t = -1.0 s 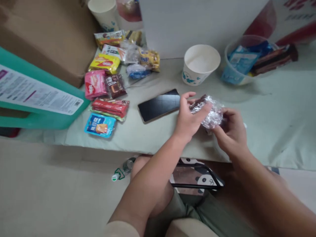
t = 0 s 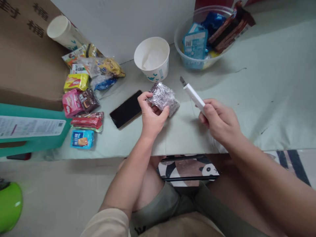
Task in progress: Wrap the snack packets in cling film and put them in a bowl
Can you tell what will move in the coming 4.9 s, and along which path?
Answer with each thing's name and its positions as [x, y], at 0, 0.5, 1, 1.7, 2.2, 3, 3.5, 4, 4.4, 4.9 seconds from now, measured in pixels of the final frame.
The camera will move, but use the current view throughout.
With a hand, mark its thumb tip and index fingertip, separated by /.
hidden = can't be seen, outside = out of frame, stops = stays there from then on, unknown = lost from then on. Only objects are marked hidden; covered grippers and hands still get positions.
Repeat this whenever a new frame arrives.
clear cling film sheet: [162, 98] [167, 99] [156, 95] [178, 114] [170, 114] [175, 109] [174, 112] [177, 112] [183, 112] [177, 133]
stack of dark brown snack packets: [163, 99] [168, 101] [156, 97] [180, 117] [178, 118] [179, 109] [179, 112] [178, 110] [183, 108] [177, 129]
white utility knife: [197, 99] [188, 106] [188, 110] [211, 93] stops
left hand: [172, 106]/[152, 97] [174, 108]/[158, 97] [158, 101]/[140, 91] [182, 120]/[168, 106] [157, 104]/[154, 100] [157, 111]/[159, 102] [149, 103]/[146, 102] [142, 99]/[139, 102] [161, 117]/[161, 119] [158, 131]/[155, 131]
right hand: [202, 104]/[198, 115] [189, 115]/[192, 111] [191, 117]/[181, 112] [201, 109]/[195, 97] [196, 117]/[188, 118] [201, 112]/[192, 103] [202, 112]/[198, 105] [220, 101]/[213, 102] [216, 111]/[215, 112] [197, 133]/[207, 141]

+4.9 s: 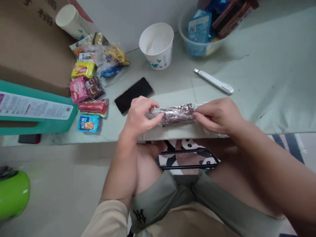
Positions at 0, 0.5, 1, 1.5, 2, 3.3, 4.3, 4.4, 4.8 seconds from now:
clear cling film sheet: [177, 113] [182, 102] [172, 120] [172, 121] [166, 112] [157, 111] [138, 106] [138, 107] [143, 110]
stack of dark brown snack packets: [178, 114] [183, 106] [183, 109] [181, 109] [180, 106] [225, 78] [215, 18] [210, 22] [207, 17]
left hand: [159, 114]/[157, 113] [153, 95]/[148, 97] [152, 143]/[152, 145] [160, 91]/[154, 94] [160, 101]/[156, 105] [141, 79]/[144, 92] [142, 79]/[145, 89] [140, 79]/[143, 90] [134, 79]/[144, 96]
right hand: [196, 114]/[206, 122] [214, 94]/[224, 109] [199, 123]/[203, 127] [184, 116]/[181, 100] [179, 111]/[178, 101] [220, 76]/[215, 69] [213, 36]/outside [208, 40]/[204, 8] [180, 100]/[186, 76]

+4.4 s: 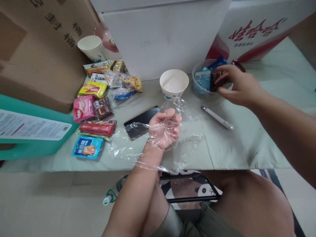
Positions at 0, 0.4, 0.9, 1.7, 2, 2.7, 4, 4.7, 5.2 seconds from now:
clear cling film sheet: [160, 137] [165, 140] [185, 131] [177, 125] [172, 121] [170, 125] [177, 151] [189, 159] [180, 176]
left hand: [168, 113]/[165, 120] [162, 113]/[164, 125] [158, 108]/[152, 110] [146, 95]/[143, 98] [136, 99]/[136, 102] [133, 100]/[133, 103] [143, 123]/[143, 123] [165, 192]/[159, 168] [134, 191]/[133, 189]
right hand: [218, 89]/[215, 69] [200, 134]/[203, 114] [224, 112]/[220, 116] [208, 119]/[207, 124] [211, 124]/[212, 117] [206, 135]/[204, 137] unknown

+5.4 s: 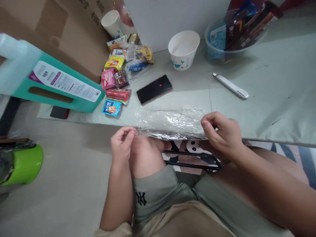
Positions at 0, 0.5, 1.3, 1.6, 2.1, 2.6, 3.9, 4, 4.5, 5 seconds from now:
clear cling film sheet: [169, 124] [167, 124] [168, 120] [178, 102] [179, 115] [181, 115] [186, 109] [188, 108] [185, 104] [183, 104]
left hand: [134, 131]/[134, 131] [136, 116]/[137, 119] [137, 105]/[134, 109] [146, 82]/[143, 89] [148, 100]/[143, 104] [155, 102]/[152, 98] [153, 95]/[151, 90] [152, 95]/[150, 90] [158, 102]/[149, 91] [157, 103]/[147, 91]
right hand: [202, 120]/[203, 126] [197, 112]/[197, 115] [196, 113]/[193, 112] [207, 96]/[212, 90] [206, 105]/[207, 92] [213, 102]/[215, 86] unknown

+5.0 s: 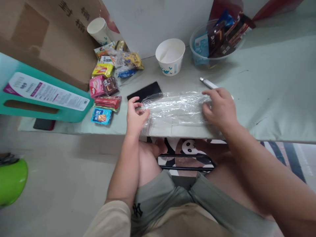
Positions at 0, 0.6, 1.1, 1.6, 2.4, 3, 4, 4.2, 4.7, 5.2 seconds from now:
clear cling film sheet: [175, 109] [175, 116] [197, 117] [197, 117] [193, 115] [175, 115] [184, 99] [185, 98] [186, 108] [185, 99]
left hand: [148, 110]/[138, 99] [151, 110]/[144, 100] [161, 109]/[160, 101] [157, 107]/[157, 102] [156, 106]/[152, 96] [154, 106]/[155, 103] [178, 98]/[178, 90] [176, 96]/[176, 95] [172, 102]/[174, 103] [166, 103]/[175, 100]
right hand: [206, 104]/[200, 95] [198, 103]/[192, 99] [169, 111]/[162, 105] [165, 110]/[158, 107] [164, 103]/[161, 104] [172, 107]/[175, 108] [193, 90]/[191, 90] [196, 89]/[195, 94] [191, 92]/[195, 91] [195, 87]/[198, 80]

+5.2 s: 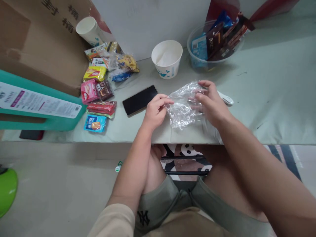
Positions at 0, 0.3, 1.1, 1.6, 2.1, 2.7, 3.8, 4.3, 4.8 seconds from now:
clear cling film sheet: [185, 104] [179, 97] [177, 99] [179, 114] [174, 84] [178, 101] [179, 115] [182, 106] [181, 109]
left hand: [165, 108]/[174, 105] [162, 105]/[169, 100] [166, 99]/[157, 98] [171, 108]/[163, 90] [164, 94]/[156, 94] [173, 105]/[170, 105] [170, 111]/[168, 103] [185, 111]/[180, 109] [171, 107]/[173, 107]
right hand: [195, 92]/[198, 84] [200, 89]/[199, 86] [190, 103]/[197, 86] [183, 108]/[187, 99] [194, 91]/[193, 93] [186, 104]/[186, 101] [194, 101]/[195, 92] [181, 108]/[182, 109] [182, 101]/[183, 103]

